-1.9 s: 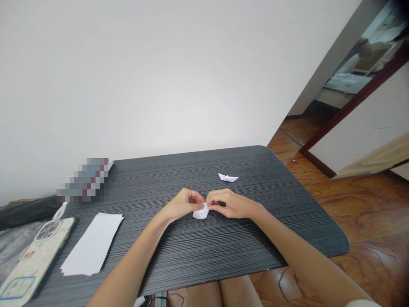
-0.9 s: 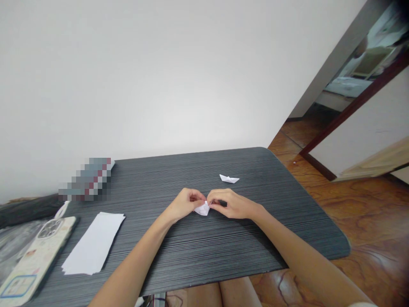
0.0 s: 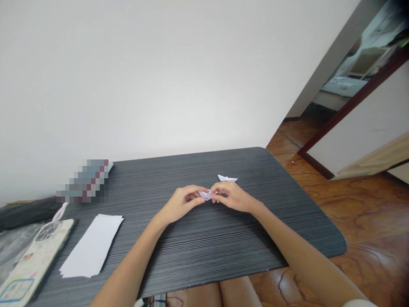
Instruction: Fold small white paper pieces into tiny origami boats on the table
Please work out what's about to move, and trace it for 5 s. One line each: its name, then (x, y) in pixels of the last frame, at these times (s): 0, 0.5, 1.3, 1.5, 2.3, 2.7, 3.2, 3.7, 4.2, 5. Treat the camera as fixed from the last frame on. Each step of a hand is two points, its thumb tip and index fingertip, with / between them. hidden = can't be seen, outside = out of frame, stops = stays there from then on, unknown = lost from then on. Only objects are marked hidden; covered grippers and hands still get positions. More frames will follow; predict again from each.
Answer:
white origami paper boat: (206, 195) (205, 188) (208, 187) (204, 188) (206, 190) (204, 187) (205, 188) (202, 192) (205, 196) (206, 201)
left hand: (207, 200)/(210, 196) (207, 195)/(207, 192) (207, 196)/(207, 192) (204, 194)/(205, 191) (201, 191)/(204, 188) (204, 192)/(206, 179) (203, 190)/(201, 181) (202, 191)/(201, 191) (207, 195)/(203, 195) (202, 199)/(206, 202)
right hand: (212, 198)/(211, 200) (211, 193)/(210, 193) (213, 194)/(208, 190) (211, 195)/(205, 192) (208, 195)/(207, 197) (209, 189)/(210, 191) (210, 187)/(210, 192) (204, 193)/(205, 196) (206, 196)/(202, 188) (212, 199)/(207, 202)

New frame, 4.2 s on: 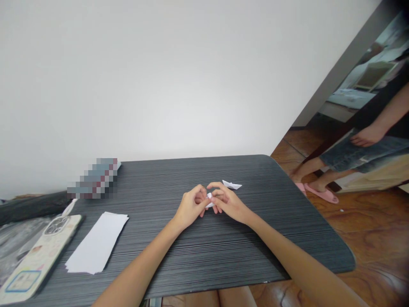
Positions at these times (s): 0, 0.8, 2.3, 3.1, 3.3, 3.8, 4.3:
left hand: (212, 200)/(207, 199) (207, 202)/(211, 206) (213, 202)/(212, 196) (204, 200)/(205, 200) (207, 206)/(210, 206) (205, 221)/(213, 205) (204, 222)/(211, 207)
right hand: (211, 200)/(208, 192) (217, 203)/(211, 206) (213, 201)/(211, 198) (212, 200)/(209, 201) (213, 206)/(208, 208) (212, 216)/(205, 202) (211, 215)/(206, 202)

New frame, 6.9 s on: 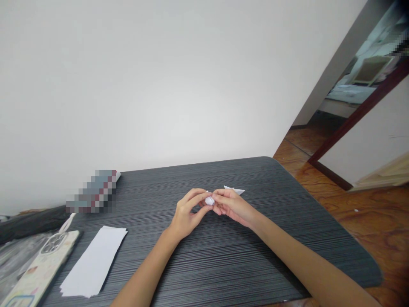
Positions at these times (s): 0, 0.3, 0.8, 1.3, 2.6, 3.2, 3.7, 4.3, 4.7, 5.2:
left hand: (210, 207)/(213, 196) (208, 203)/(211, 195) (207, 202)/(212, 196) (209, 201)/(213, 198) (209, 203)/(211, 197) (207, 204)/(211, 198) (206, 204)/(211, 202) (205, 204)/(206, 209) (205, 202)/(206, 207) (208, 206)/(209, 197)
right hand: (211, 194)/(213, 201) (210, 199)/(209, 190) (211, 200)/(206, 199) (210, 197)/(209, 199) (214, 196)/(209, 196) (215, 198)/(210, 199) (214, 199)/(209, 202) (210, 204)/(207, 206) (212, 203)/(209, 207) (214, 202)/(210, 204)

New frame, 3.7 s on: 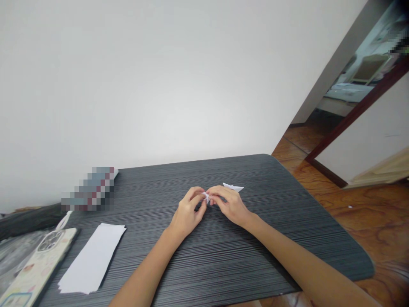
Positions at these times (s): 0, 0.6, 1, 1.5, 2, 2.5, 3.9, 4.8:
left hand: (205, 201)/(210, 199) (204, 201)/(205, 206) (204, 199)/(205, 205) (207, 203)/(208, 195) (206, 200)/(206, 197) (205, 199)/(205, 195) (211, 205)/(209, 201) (206, 205)/(204, 209)
right hand: (212, 196)/(208, 199) (209, 201)/(206, 203) (211, 200)/(208, 204) (213, 199)/(209, 201) (210, 200)/(208, 201) (209, 199)/(205, 197) (210, 207)/(215, 212) (209, 199)/(210, 204)

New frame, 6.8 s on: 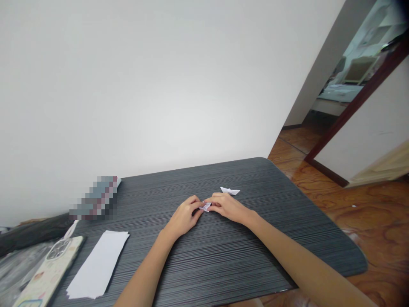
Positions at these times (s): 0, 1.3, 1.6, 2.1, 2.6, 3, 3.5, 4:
white origami paper boat: (206, 207) (206, 208) (207, 207) (205, 205) (234, 183) (240, 187) (240, 190) (244, 190)
left hand: (203, 209)/(209, 208) (206, 211)/(210, 208) (207, 210)/(210, 209) (205, 209)/(208, 203) (196, 199)/(199, 190) (196, 200)/(199, 193) (160, 222)/(165, 211) (108, 286)/(97, 271)
right hand: (208, 209)/(203, 206) (211, 209)/(208, 211) (211, 208)/(209, 211) (211, 208)/(208, 205) (240, 186)/(236, 187) (246, 192)/(241, 190) (250, 193)/(245, 186) (232, 201)/(228, 194)

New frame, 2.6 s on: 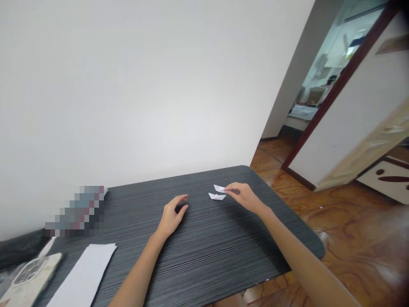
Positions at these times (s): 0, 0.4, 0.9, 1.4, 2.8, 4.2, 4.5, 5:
white origami paper boat: (221, 189) (226, 194) (226, 196) (230, 196) stops
small white paper sheet: (83, 275) (83, 275) (83, 275) (84, 281) (195, 194) (198, 207) stops
left hand: (187, 205)/(189, 197) (187, 206)/(190, 200) (154, 227)/(158, 217) (92, 304)/(78, 289) (187, 192)/(188, 198) (193, 199)/(193, 201) stops
right hand: (226, 192)/(223, 193) (231, 198)/(227, 196) (234, 198)/(230, 192) (219, 205)/(215, 199) (198, 189)/(195, 192) (202, 195)/(202, 196) stops

